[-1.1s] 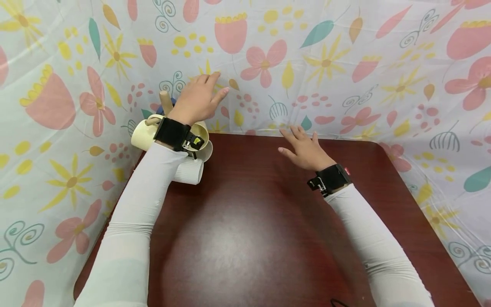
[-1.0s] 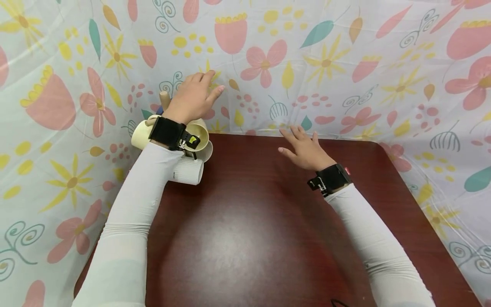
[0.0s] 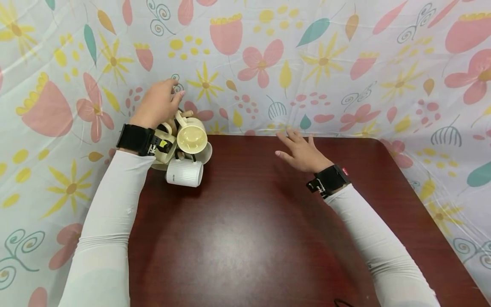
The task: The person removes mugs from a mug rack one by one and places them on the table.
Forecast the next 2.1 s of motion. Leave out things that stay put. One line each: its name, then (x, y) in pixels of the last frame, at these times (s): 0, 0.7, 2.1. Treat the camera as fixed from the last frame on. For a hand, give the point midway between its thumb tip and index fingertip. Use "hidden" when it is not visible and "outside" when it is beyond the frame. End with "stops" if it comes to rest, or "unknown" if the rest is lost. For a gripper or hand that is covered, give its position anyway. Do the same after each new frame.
left hand: (189, 85) (187, 87) (173, 100)

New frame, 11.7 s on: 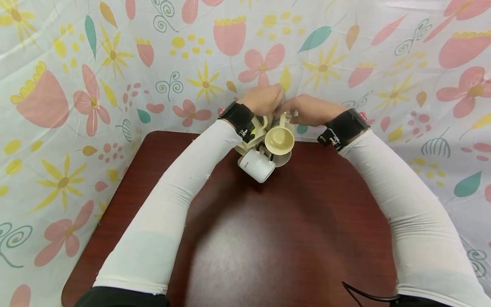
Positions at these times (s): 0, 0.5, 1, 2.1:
right hand: (292, 119) (293, 121) (294, 122) (302, 120)

